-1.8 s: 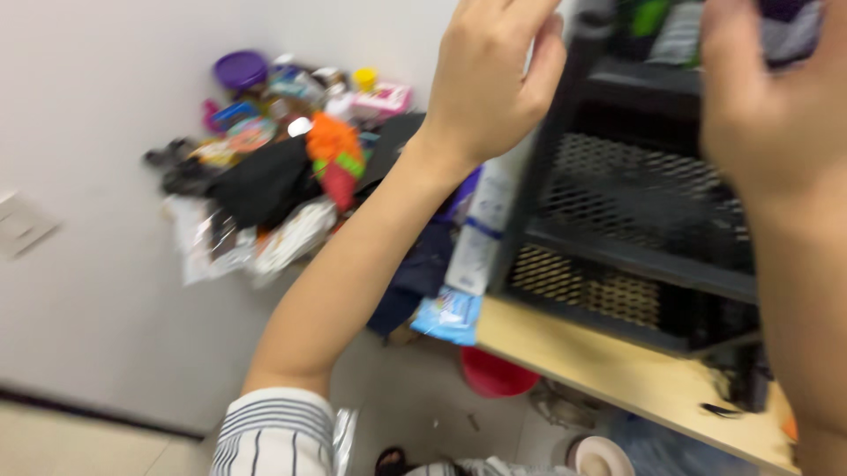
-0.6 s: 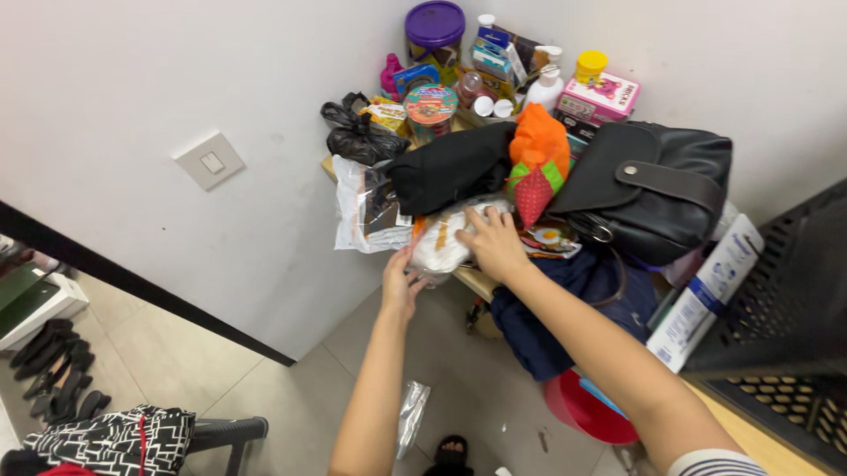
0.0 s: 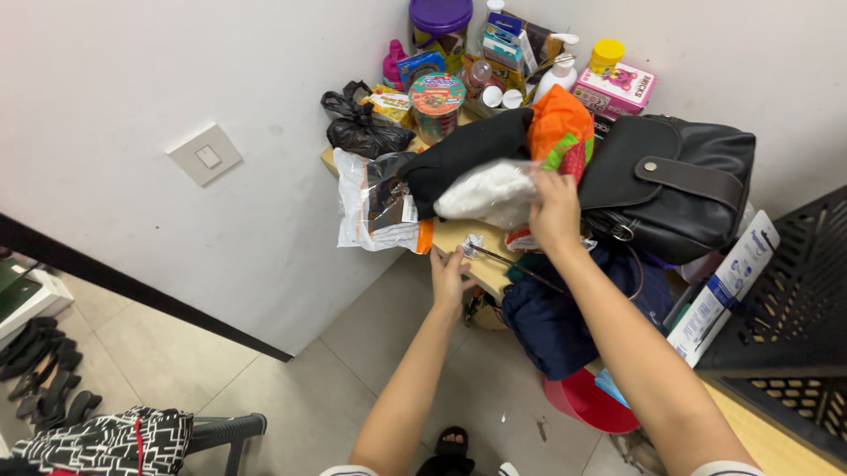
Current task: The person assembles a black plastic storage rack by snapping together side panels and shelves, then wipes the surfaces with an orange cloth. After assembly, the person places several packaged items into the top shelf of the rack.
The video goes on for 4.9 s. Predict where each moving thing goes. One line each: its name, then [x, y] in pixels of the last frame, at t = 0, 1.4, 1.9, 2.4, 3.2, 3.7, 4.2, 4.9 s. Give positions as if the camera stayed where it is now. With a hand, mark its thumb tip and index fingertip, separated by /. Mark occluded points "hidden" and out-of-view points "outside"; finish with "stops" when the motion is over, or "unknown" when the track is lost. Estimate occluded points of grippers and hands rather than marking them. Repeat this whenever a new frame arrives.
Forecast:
white cloth packet in clear plastic with tan tape: [490, 193] [833, 385] [634, 329] [621, 291] outside outside outside [792, 417]
blue baby wipes pack: [613, 386] [613, 386] [613, 386] [613, 386] [613, 386] [613, 386] [654, 378] [641, 382]
left hand: [459, 250]/[434, 245] [426, 247]/[390, 231] [583, 294]/[571, 244] [602, 333]/[590, 301] [602, 385]/[607, 368] [604, 387]/[606, 374] [606, 360]/[603, 363] [597, 364]/[597, 364]
right hand: [539, 201]/[532, 176] outside [675, 342]/[674, 327] [601, 360]/[676, 325] outside outside outside [833, 452]/[814, 430]

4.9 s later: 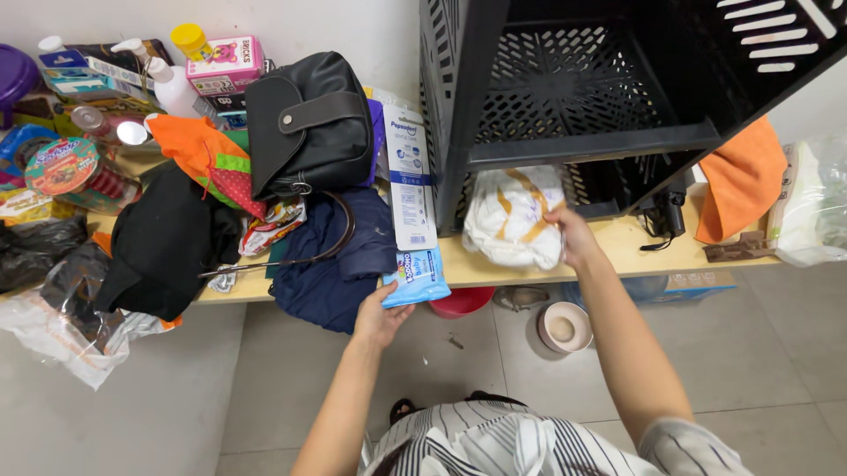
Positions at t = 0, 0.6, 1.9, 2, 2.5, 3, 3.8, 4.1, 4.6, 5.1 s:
white cloth packet in clear plastic with tan tape: [515, 216] [490, 194] stops
blue baby wipes pack: [416, 276] [415, 278] [391, 295] [386, 293] [398, 279] [420, 305] [597, 270] outside outside outside
left hand: [395, 284]/[402, 281] [389, 286]/[397, 282] [380, 309]/[389, 296] [375, 306]/[385, 296] [343, 266]/[382, 285] [360, 262]/[393, 283] [533, 256]/[538, 228] outside outside outside
right hand: [549, 216]/[535, 210] [490, 175]/[496, 160] [401, 254]/[385, 226] [403, 253]/[391, 220] [427, 272]/[425, 256] [463, 319]/[461, 274] [603, 304]/[621, 237] outside outside outside

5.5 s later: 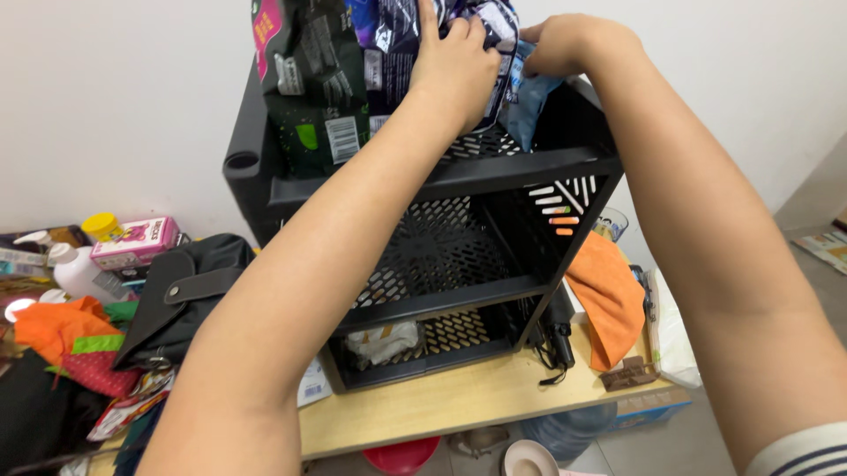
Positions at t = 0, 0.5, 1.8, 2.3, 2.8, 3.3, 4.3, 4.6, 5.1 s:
blue baby wipes pack: [529, 95] hidden hidden hidden hidden hidden hidden [567, 134] [567, 134]
black leather bag: [183, 297] [183, 297] [213, 225] [130, 298] [243, 457] [483, 365] [458, 326] [464, 331] [460, 339]
left hand: [469, 87]/[482, 55] [393, 177]/[420, 145] [218, 431]/[200, 396] [84, 401]/[18, 374] outside/[147, 402] [403, 346]/[402, 328] [446, 337]/[432, 293] [453, 341]/[437, 297] [453, 335]/[439, 310]
right hand: [529, 76]/[519, 30] [472, 105]/[474, 85] [280, 220]/[260, 221] [206, 391]/[267, 316] outside/[396, 373] [541, 375]/[540, 361] [485, 300]/[470, 304] [477, 296]/[472, 284] [447, 293]/[450, 272]

